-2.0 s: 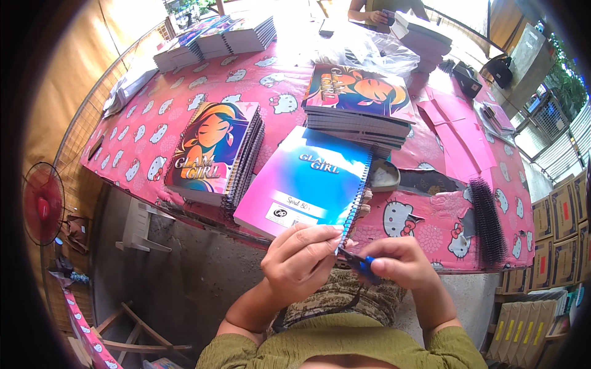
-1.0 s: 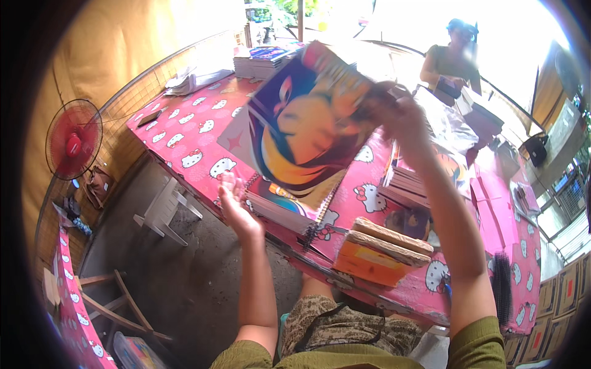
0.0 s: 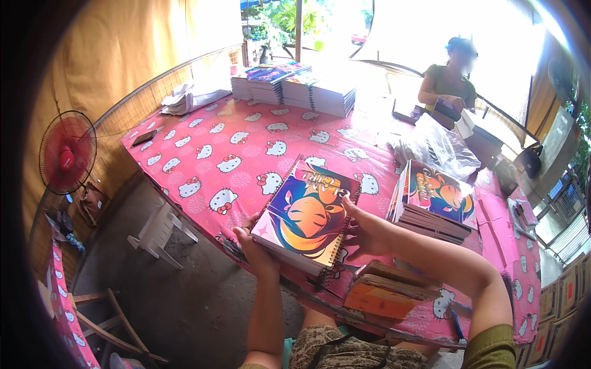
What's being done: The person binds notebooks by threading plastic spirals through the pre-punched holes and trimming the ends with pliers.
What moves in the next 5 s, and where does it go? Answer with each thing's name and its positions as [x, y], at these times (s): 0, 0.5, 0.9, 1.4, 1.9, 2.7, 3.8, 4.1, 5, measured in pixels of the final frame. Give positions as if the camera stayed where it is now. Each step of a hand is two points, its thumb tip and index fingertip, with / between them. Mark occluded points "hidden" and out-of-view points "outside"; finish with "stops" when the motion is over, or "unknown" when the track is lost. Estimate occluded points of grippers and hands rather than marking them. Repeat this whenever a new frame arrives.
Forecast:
Glam Girl spiral notebook: [440, 194] [440, 194] [440, 194] [476, 236] [425, 289] [392, 283] [409, 280] [403, 280] [394, 291]
black plastic spiral coil: hidden hidden hidden hidden hidden hidden [501, 288] [496, 293] [480, 298]
left hand: [230, 229]/[254, 215] [228, 224]/[231, 215] [204, 281]/[198, 248] [394, 261]/[369, 218] [388, 277]/[387, 253] [395, 280]/[352, 234] [440, 297]/[441, 287] [434, 300]/[435, 292] [425, 318]/[429, 309]
right hand: [344, 197]/[337, 221] [324, 199]/[314, 218] [466, 191]/[477, 188] [486, 256]/[492, 256] [441, 290]/[451, 290] [397, 315]/[429, 281] [500, 285]/[503, 279] [487, 282]/[488, 273] [455, 313]/[450, 310]

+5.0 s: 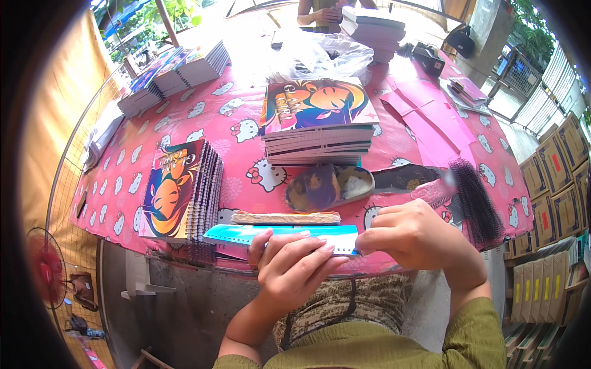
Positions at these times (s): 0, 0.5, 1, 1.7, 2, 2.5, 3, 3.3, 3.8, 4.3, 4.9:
Glam Girl spiral notebook: [282, 240] [281, 230] [282, 225] [280, 223] [294, 225] [286, 219] [287, 218] [286, 217] [288, 215] [288, 217] [278, 228]
black plastic spiral coil: [416, 211] [383, 227] [373, 225] [367, 219] [368, 213] hidden hidden hidden hidden hidden [403, 210]
left hand: [337, 260]/[329, 251] [339, 235]/[327, 211] [332, 230]/[339, 205] [312, 235]/[303, 209] [248, 209]/[221, 186] [191, 233]/[168, 218] [190, 225]/[171, 204] [190, 225]/[176, 209] [195, 222]/[176, 207] [198, 216]/[179, 201] [301, 235]/[265, 190]
right hand: [380, 244]/[363, 244] [362, 237]/[366, 214] [360, 228]/[362, 216] [348, 224]/[354, 209] [348, 219]/[352, 204] [352, 208]/[356, 196] [352, 209]/[358, 196] [351, 210]/[357, 196] [352, 209]/[358, 196] [353, 209]/[357, 197] [370, 194]/[356, 167]

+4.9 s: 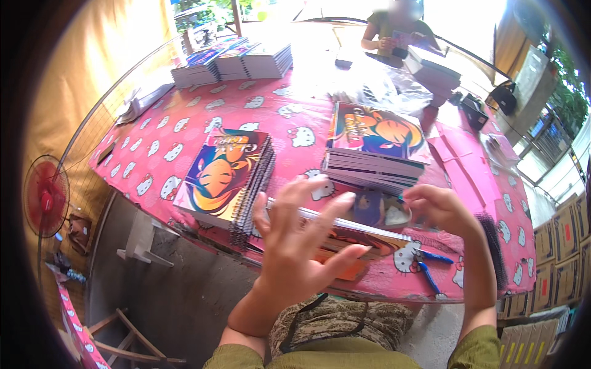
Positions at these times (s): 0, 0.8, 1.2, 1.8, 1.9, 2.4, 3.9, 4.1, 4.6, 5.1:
Glam Girl spiral notebook: [340, 234] [337, 231] [337, 233] [342, 235] [344, 234] [349, 228] [321, 217] [321, 220] [226, 141] [226, 168]
blue-handled pliers: [428, 264] [428, 264] [428, 264] [428, 264] hidden hidden [382, 285] [374, 293] [433, 250] [436, 263]
small blue rubber slipper: [374, 209] [395, 213] [429, 214] [355, 191] [400, 185] [379, 177] [379, 214] stops
black plastic spiral coil: [434, 246] [415, 247] [402, 245] [399, 233] [396, 239] [379, 227] [371, 231] [371, 232] [171, 131] [199, 157]
left hand: [358, 245]/[338, 197] [374, 250]/[366, 223] [340, 236]/[331, 215] [332, 228]/[303, 209] [330, 227]/[300, 207] [294, 218]/[278, 193] [351, 271]/[351, 269] [347, 273]/[350, 273] [159, 181]/[155, 199] [174, 185]/[171, 184]
right hand: [410, 226]/[403, 199] [399, 224]/[398, 209] [396, 226]/[391, 212] [360, 215]/[353, 182] [365, 219]/[354, 189] [346, 209]/[335, 184] [368, 302]/[383, 272] [369, 305]/[363, 288] [419, 260]/[433, 243] [433, 179]/[445, 164]

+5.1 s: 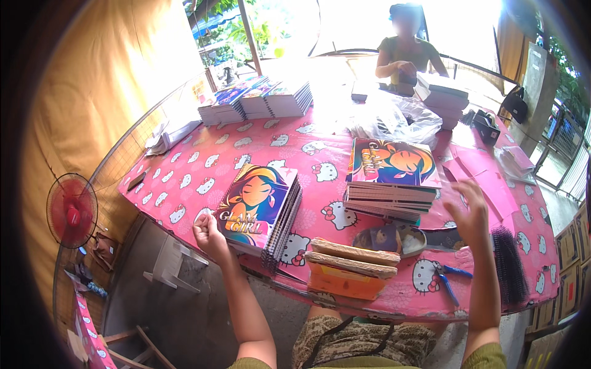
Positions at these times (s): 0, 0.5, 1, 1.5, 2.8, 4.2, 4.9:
Glam Girl spiral notebook: [392, 163] [426, 156] [390, 241] [356, 269] [357, 264] [368, 254] [366, 255]
black plastic spiral coil: hidden hidden hidden hidden [496, 242] [445, 263] [444, 260]
left hand: [207, 216]/[204, 215] [229, 240]/[203, 225] [327, 243]/[322, 228] [321, 252]/[282, 215] [307, 232]/[312, 245] [403, 265]/[399, 253] [403, 268]/[403, 254]
right hand: [443, 201]/[455, 186] [452, 175]/[462, 172] [413, 263]/[414, 258] [391, 281]/[395, 261] [492, 247]/[496, 240] [427, 266]/[431, 251] [427, 266]/[425, 255]

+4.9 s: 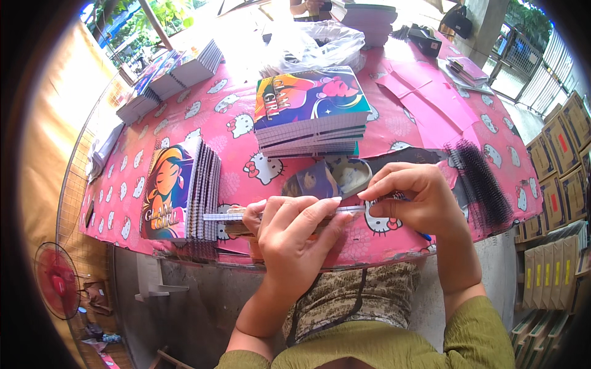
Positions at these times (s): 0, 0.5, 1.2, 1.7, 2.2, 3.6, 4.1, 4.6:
Glam Girl spiral notebook: [286, 214] [285, 217] [285, 229] [283, 219] [283, 224] [277, 223] stops
small blue rubber slipper: [327, 181] [327, 181] [327, 181] [327, 181] [327, 181] [327, 181] [329, 158] [346, 170]
black plastic spiral coil: [392, 199] [396, 203] [388, 209] [382, 213] [370, 222] [356, 214] [386, 216] [388, 203]
left hand: [340, 218]/[332, 203] [344, 224]/[338, 213] [347, 244]/[341, 234] [334, 226]/[324, 213] [341, 234]/[329, 221] [336, 224]/[318, 216] [338, 226]/[312, 215] [331, 226]/[300, 204]
right hand: [371, 210]/[363, 197] [374, 217]/[366, 205] [378, 239]/[368, 236] [370, 218]/[368, 199] [356, 230]/[365, 214] [353, 216]/[356, 209] [363, 179]/[359, 158] [357, 179]/[357, 162]

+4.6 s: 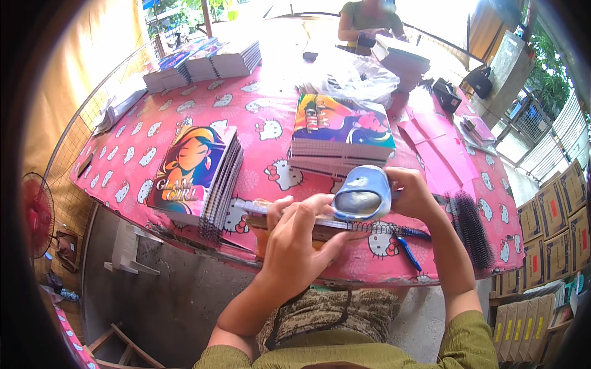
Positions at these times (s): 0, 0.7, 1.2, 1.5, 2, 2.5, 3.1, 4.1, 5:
Glam Girl spiral notebook: [305, 221] [308, 224] [314, 223] [318, 221] [326, 217] [292, 212] [293, 211] [173, 107] [174, 161]
blue-handled pliers: [407, 241] [407, 241] [407, 241] [407, 243] [407, 246] [407, 249] [347, 290] hidden [373, 237]
small blue rubber slipper: [363, 194] [342, 191] [311, 178] [311, 163] [365, 201] [365, 201] [365, 201] hidden hidden
black plastic spiral coil: [392, 230] [387, 231] [369, 216] [338, 209] [331, 206] [337, 224] [342, 224] [232, 149] [203, 171]
left hand: [348, 236]/[329, 210] [313, 227]/[299, 209] [282, 214]/[259, 184] [264, 211]/[251, 189] [263, 203]/[249, 193] [333, 269]/[325, 263] [324, 265]/[322, 264] [161, 187]/[158, 180] [139, 252]/[138, 211]
right hand: [371, 203]/[373, 190] [350, 200]/[349, 186] [320, 182]/[318, 173] [318, 191]/[305, 164] [367, 223]/[363, 205] [402, 258]/[416, 237] [363, 292]/[344, 291] [250, 63]/[244, 53] [380, 126]/[394, 122]

